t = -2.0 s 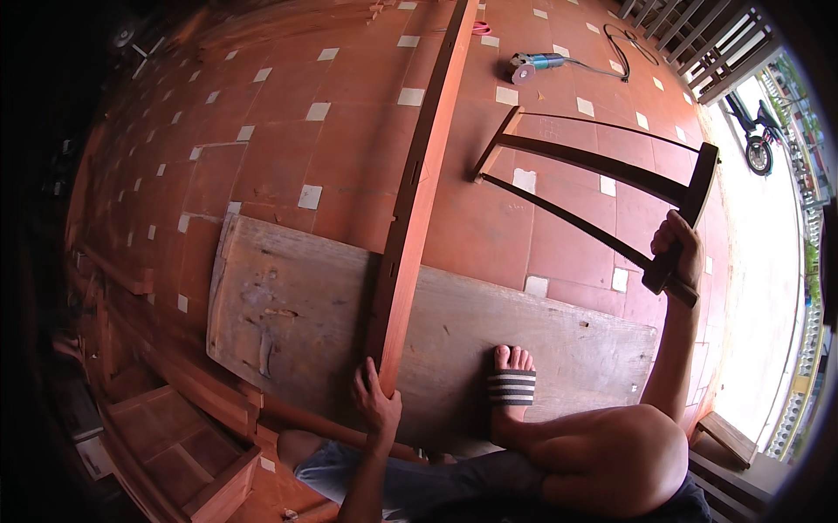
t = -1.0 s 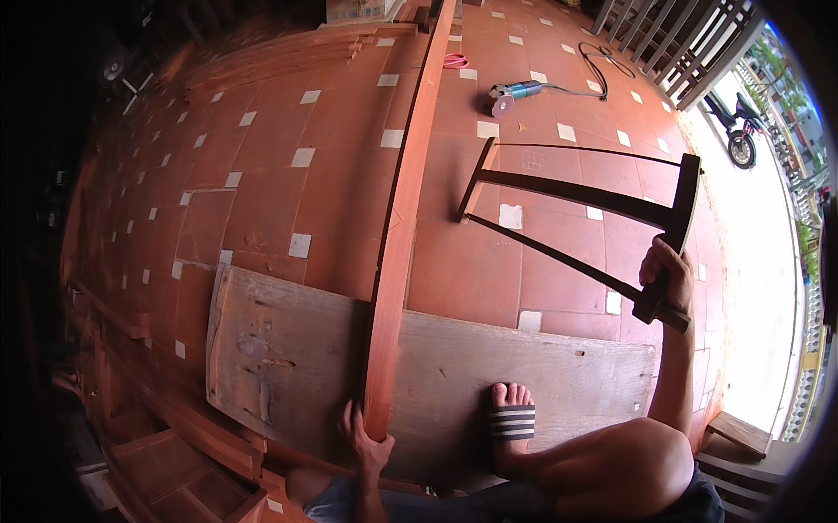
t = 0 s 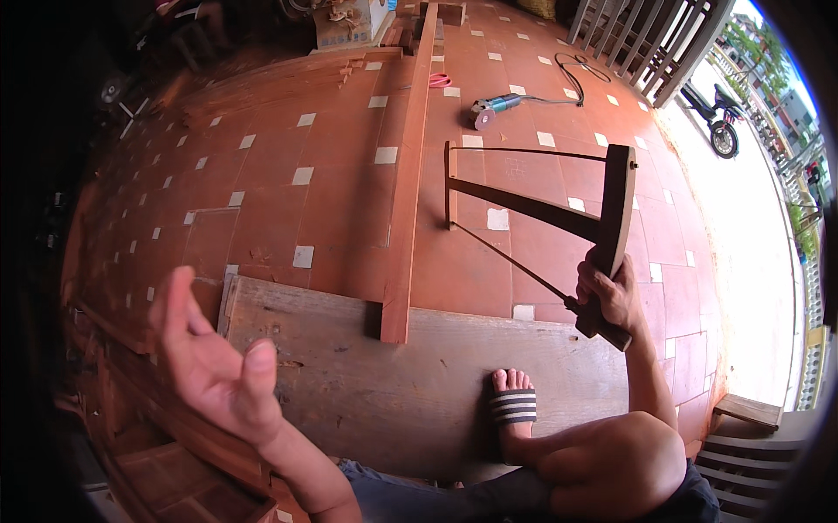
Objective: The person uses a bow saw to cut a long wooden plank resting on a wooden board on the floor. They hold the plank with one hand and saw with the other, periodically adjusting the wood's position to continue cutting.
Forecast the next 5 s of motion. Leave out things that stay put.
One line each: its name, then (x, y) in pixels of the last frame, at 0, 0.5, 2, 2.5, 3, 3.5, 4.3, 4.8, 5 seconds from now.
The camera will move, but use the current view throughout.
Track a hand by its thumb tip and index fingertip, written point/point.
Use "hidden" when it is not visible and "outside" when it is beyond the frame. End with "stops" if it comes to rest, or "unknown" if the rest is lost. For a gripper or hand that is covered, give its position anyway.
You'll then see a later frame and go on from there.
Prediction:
wooden bow saw: (530, 207) (522, 202) (512, 206) (506, 212) (509, 206) (507, 206) (576, 196) (451, 229) (427, 252)
long reddish wooden plank: (407, 177) (407, 177) (407, 177) (407, 177) (395, 156) (405, 169) (397, 172) (395, 181) (396, 187)
right hand: (584, 267)/(591, 274) (584, 261)/(593, 271) (582, 264)/(594, 281) (576, 279)/(588, 288) (585, 278)/(595, 278) (591, 275)/(600, 275) (692, 331)/(701, 357) (520, 364)/(527, 376) (487, 375)/(495, 382)

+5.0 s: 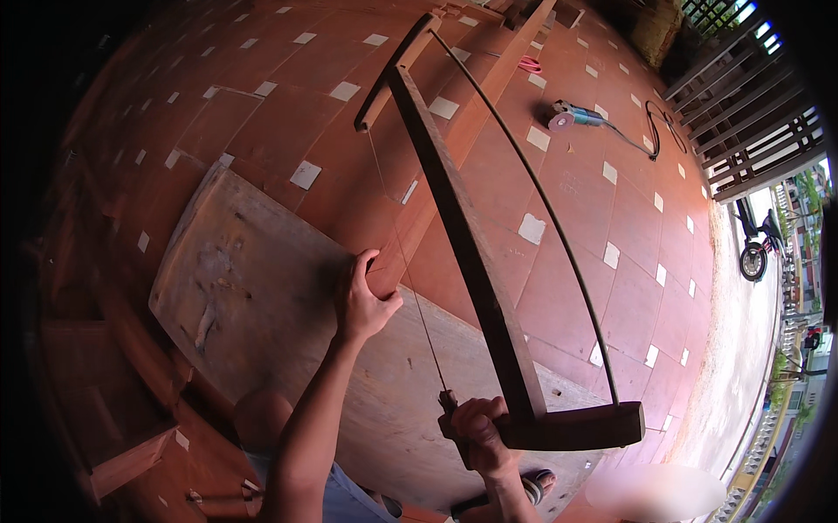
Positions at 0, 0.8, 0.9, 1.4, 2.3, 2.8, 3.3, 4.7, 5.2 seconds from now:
wooden bow saw: (469, 235) (452, 250) (452, 254) (451, 260) (452, 269) (454, 278) (457, 279) (437, 233) (475, 302)
long reddish wooden plank: (458, 141) (452, 153) (452, 156) (449, 163) (435, 173) (438, 173) stops
left hand: (395, 292)/(377, 253) (395, 290)/(377, 253) (395, 291)/(377, 252) (397, 294)/(377, 250) (393, 293)/(371, 249) (392, 294)/(371, 251) (393, 294)/(371, 251) (392, 297)/(368, 264) (387, 304)/(365, 289)
right hand: (475, 423)/(477, 430) (470, 417)/(476, 424) (470, 419)/(476, 427) (465, 423)/(471, 433) (462, 420)/(468, 430) (463, 435)/(470, 443) (468, 431)/(472, 441) (439, 332)/(434, 349) (484, 453)/(488, 470)

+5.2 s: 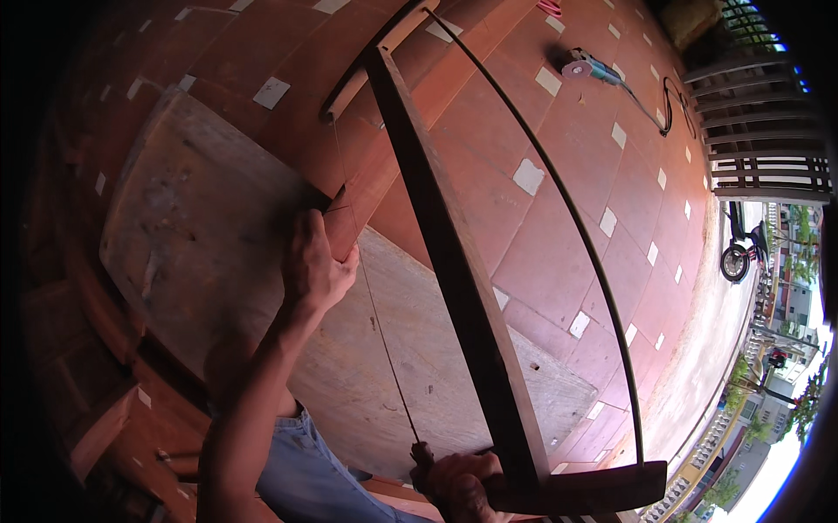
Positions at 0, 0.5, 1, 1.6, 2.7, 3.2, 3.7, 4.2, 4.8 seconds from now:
wooden bow saw: (458, 261) (428, 199) (418, 171) (429, 184) (439, 227) (422, 177) (438, 214) (467, 282) (464, 253)
right hand: (455, 458)/(457, 475) (416, 342)/(397, 356) (408, 296)/(392, 322) (419, 317)/(400, 337) (426, 403)/(433, 421) (394, 291)/(386, 314) (420, 352)/(422, 374) (460, 435)/(458, 451) (463, 470)/(461, 483)

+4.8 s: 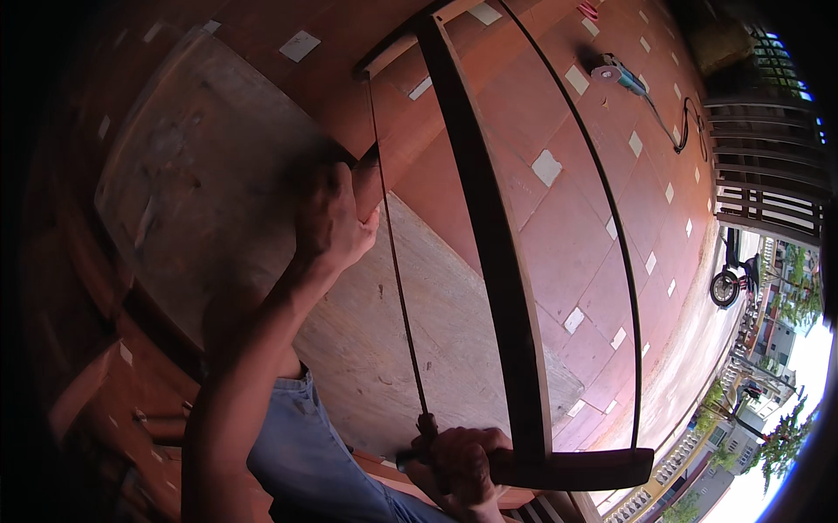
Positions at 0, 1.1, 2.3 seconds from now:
wooden bow saw: (495, 229) (464, 111) (727, 117)
long reddish wooden plank: (465, 81) (482, 67) (484, 49)
right hand: (474, 447)/(468, 462) (441, 229)/(437, 261) (735, 393)/(713, 406)

